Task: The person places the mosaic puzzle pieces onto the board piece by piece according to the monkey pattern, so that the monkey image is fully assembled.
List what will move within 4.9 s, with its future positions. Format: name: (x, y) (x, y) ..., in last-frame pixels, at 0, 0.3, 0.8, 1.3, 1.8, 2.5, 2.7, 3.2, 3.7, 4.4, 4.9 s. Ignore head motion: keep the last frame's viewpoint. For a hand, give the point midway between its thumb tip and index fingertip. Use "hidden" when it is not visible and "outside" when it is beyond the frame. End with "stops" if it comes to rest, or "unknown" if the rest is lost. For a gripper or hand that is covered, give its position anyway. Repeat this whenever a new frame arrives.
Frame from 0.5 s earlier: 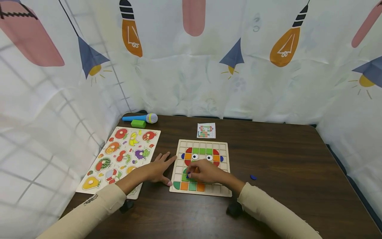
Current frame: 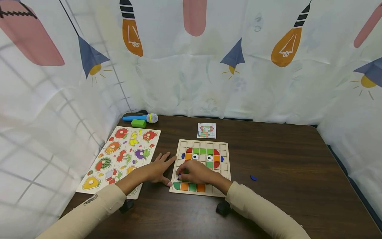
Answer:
blue semicircle mosaic piece: (254, 178) (254, 178) (254, 178) (254, 178) (254, 178) (254, 178) (253, 176) (253, 176) (253, 176) (250, 173) (231, 166)
right hand: (171, 178) (170, 177) (171, 180) (176, 172) (210, 165) (247, 178) (248, 178) (248, 179) (248, 180) (244, 177) (223, 171)

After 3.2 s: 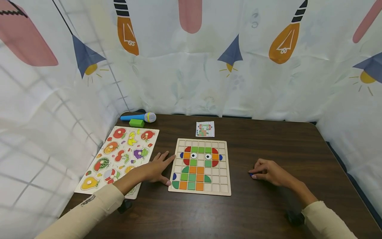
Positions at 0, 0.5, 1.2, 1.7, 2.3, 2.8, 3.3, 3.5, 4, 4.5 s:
blue semicircle mosaic piece: (251, 175) (251, 174) (248, 171) (229, 165) (194, 168) (181, 169) (177, 169) stops
right hand: (247, 178) (247, 178) (243, 176) (222, 169) (188, 171) (174, 170) (169, 169) (171, 169) (171, 170) (173, 167)

